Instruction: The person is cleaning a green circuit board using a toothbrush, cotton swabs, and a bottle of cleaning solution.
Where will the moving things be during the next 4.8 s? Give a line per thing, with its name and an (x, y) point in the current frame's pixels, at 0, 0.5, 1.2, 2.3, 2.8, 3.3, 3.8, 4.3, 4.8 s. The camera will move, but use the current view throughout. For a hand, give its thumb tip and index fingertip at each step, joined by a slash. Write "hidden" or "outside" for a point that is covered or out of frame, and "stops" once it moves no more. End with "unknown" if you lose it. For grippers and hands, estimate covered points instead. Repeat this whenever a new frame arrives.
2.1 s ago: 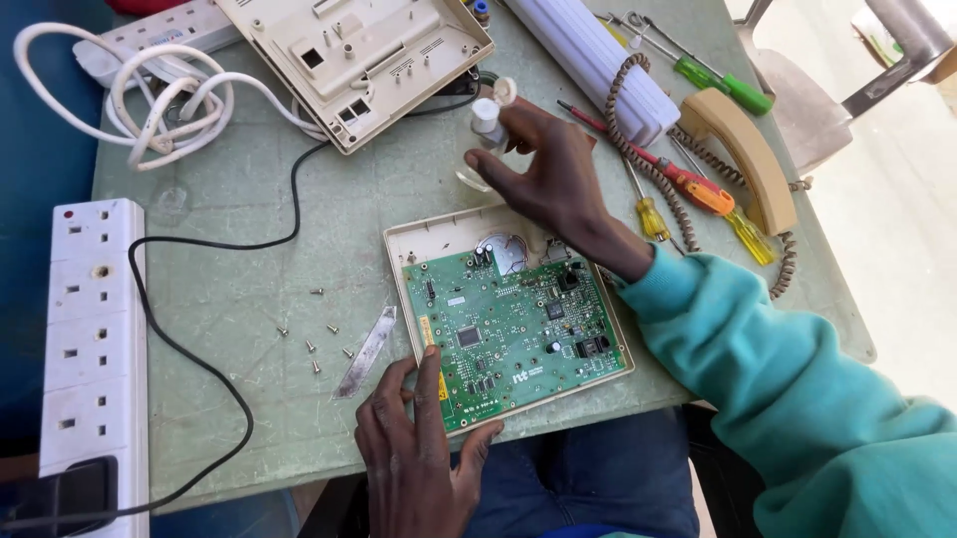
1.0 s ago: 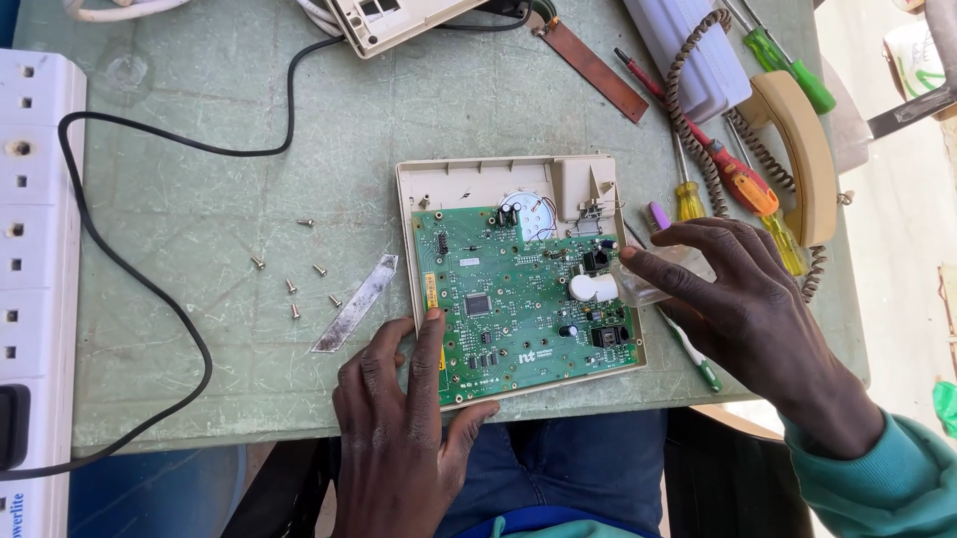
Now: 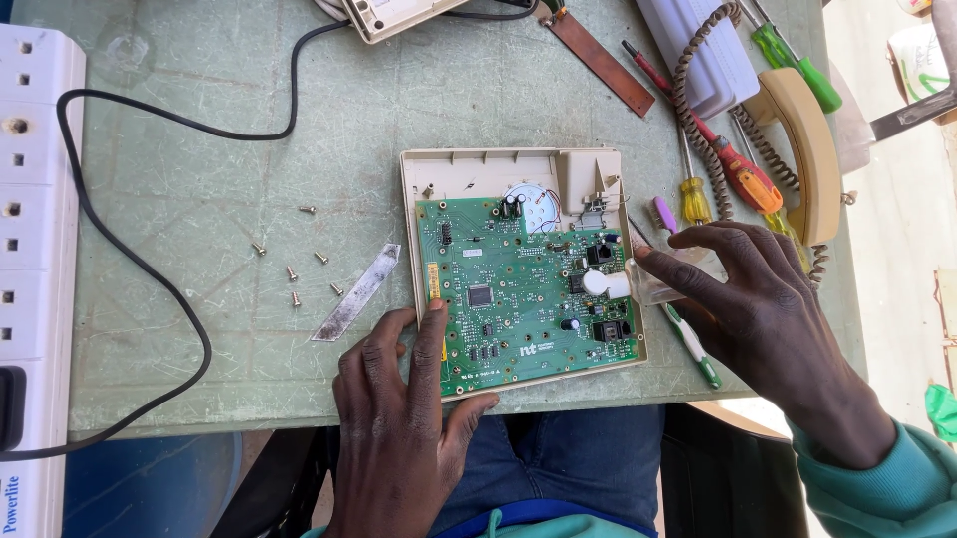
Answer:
small clear bottle with white flip cap: (659, 278) (657, 279) (655, 279) (668, 278) (671, 277) (654, 280) (550, 234) (545, 238) (618, 190)
right hand: (671, 292)/(642, 251) (666, 291)/(637, 252) (668, 283)/(638, 254) (679, 295)/(650, 254) (682, 291)/(654, 252) (648, 296)/(639, 247) (579, 253)/(533, 207) (568, 245)/(527, 209) (592, 223)/(595, 167)

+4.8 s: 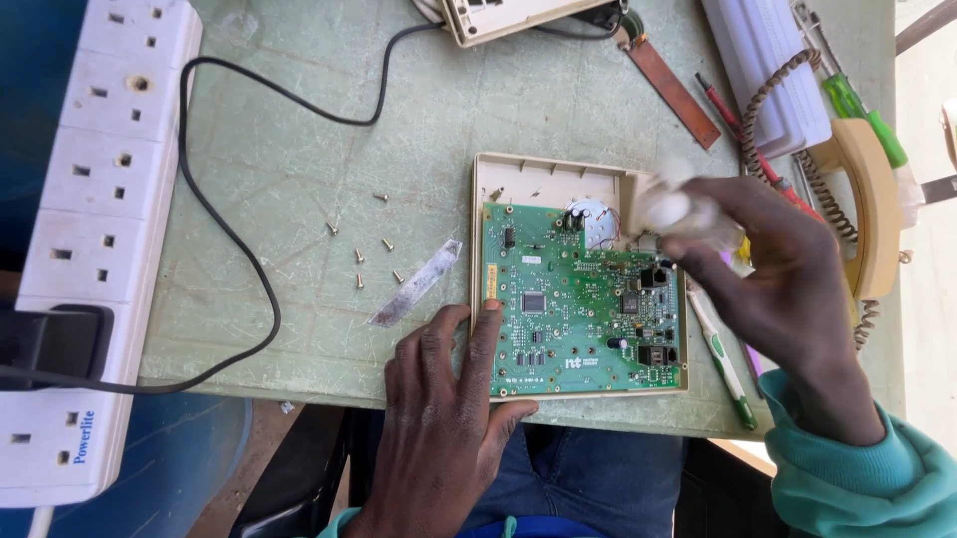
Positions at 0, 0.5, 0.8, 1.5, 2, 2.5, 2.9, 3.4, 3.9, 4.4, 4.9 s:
small clear bottle with white flip cap: (691, 218) (682, 87) (677, 89) (679, 97) stops
white and green toothbrush: (713, 344) (713, 344) (713, 344) (762, 334) (784, 332) (764, 298) (747, 303) (787, 279) (793, 268) (743, 297) (773, 302)
left hand: (536, 408)/(494, 307) (535, 403)/(492, 308) (535, 406)/(492, 307) (560, 410)/(498, 307) (569, 400)/(495, 305) (571, 394)/(483, 310) stops
right hand: (662, 247)/(670, 193) (655, 98)/(688, 80) (651, 115)/(694, 63) (741, 359)/(742, 344) (763, 359)/(739, 332) (757, 322)/(726, 309) (751, 314)/(717, 303) (773, 307)/(756, 283) (763, 305)/(755, 284) (739, 327)/(722, 311) (752, 328)/(731, 315)

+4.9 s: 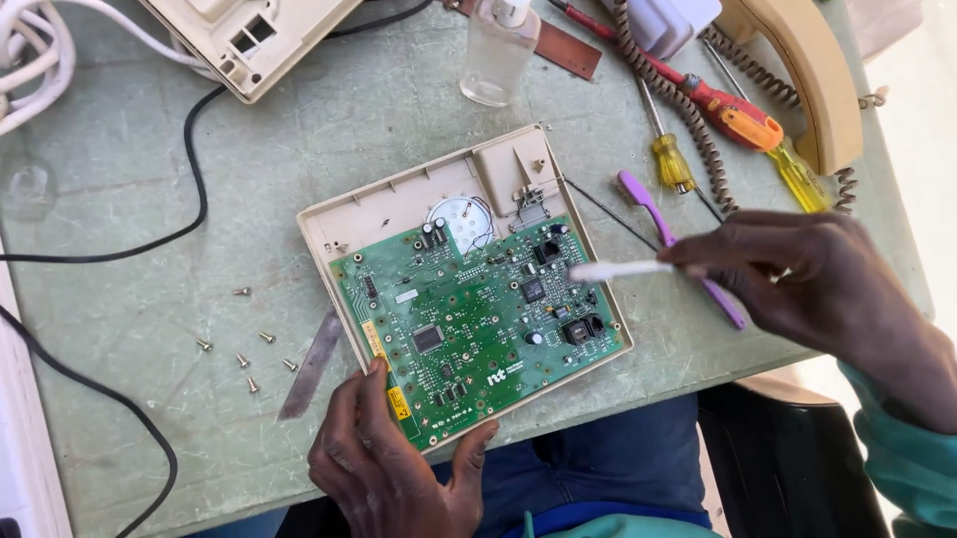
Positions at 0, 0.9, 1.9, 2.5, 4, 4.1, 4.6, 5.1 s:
white and green toothbrush: (677, 265) (643, 304) (670, 295) (717, 362) (655, 365) (675, 379) (690, 371) (641, 399)
left hand: (493, 424)/(374, 369) (495, 427)/(376, 369) (493, 424)/(378, 370) (486, 417)/(376, 364) (537, 419)/(555, 376) (539, 416)/(557, 374) (535, 407)/(553, 372) (529, 426)/(540, 378)
right hand: (687, 280)/(660, 273) (670, 305)/(633, 293) (700, 297)/(667, 283) (736, 373)/(707, 349) (690, 388)/(662, 367) (708, 388)/(672, 365) (736, 386)/(701, 364) (658, 420)/(648, 401)

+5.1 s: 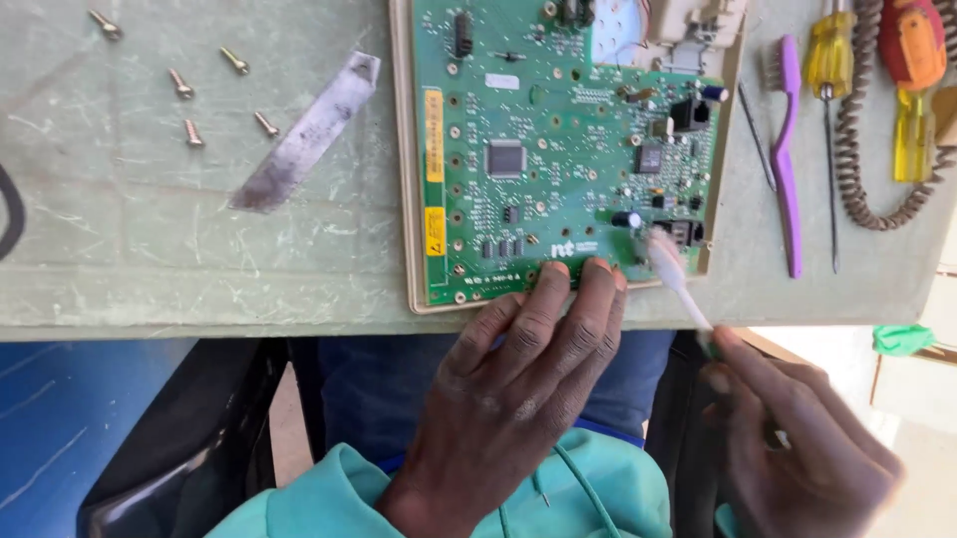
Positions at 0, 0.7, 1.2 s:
white and green toothbrush: (707, 332) (650, 306) (699, 312)
right hand: (721, 359)/(719, 336) (650, 345)/(656, 326) (698, 353)/(714, 325)

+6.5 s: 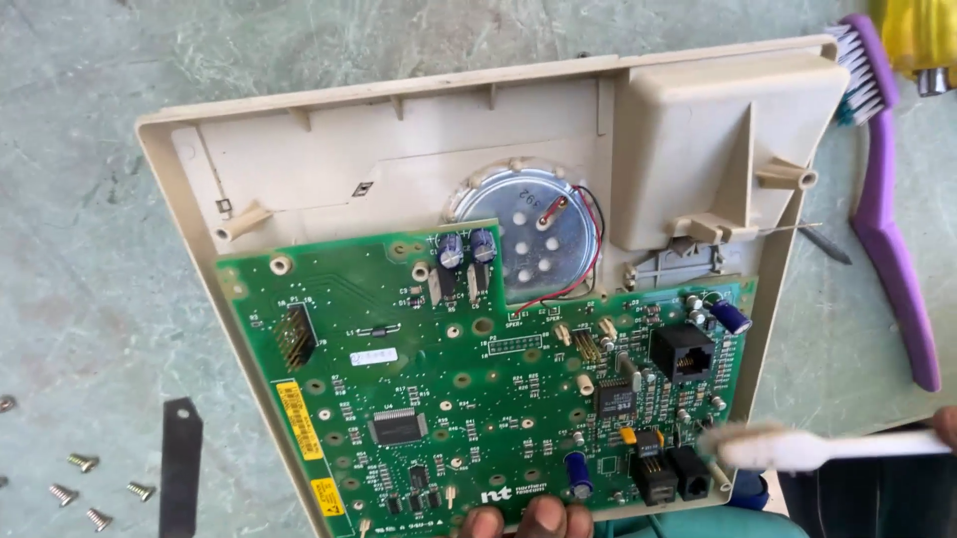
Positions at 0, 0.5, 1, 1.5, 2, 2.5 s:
white and green toothbrush: (920, 442) (900, 441) (866, 439) (788, 434) outside (685, 428)

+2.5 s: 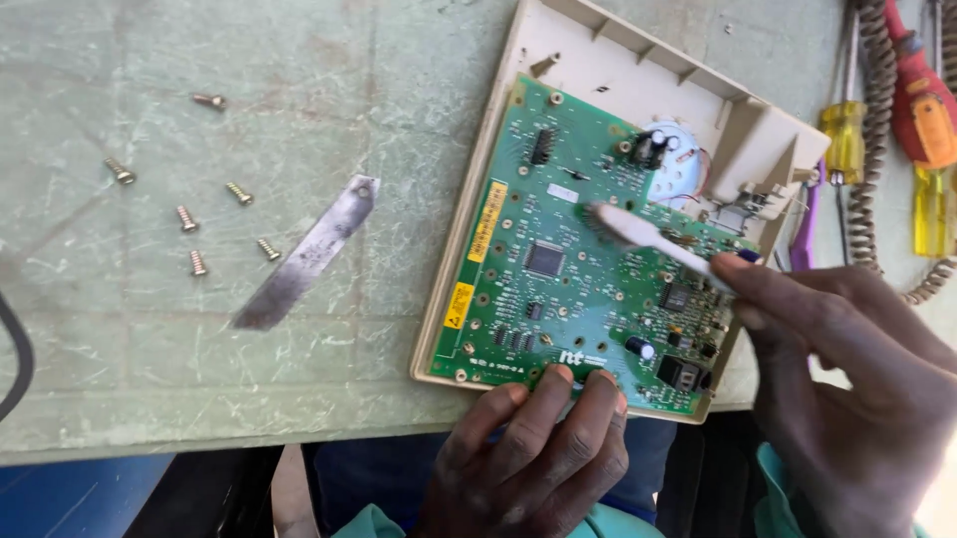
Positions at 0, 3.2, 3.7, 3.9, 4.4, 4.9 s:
white and green toothbrush: (721, 276) hidden hidden hidden (825, 299) (823, 305)
left hand: (626, 411)/(612, 411) (620, 405)/(613, 380) (633, 436)/(626, 396) (640, 422)/(622, 397) (624, 396)/(623, 398) (614, 403)/(624, 404)

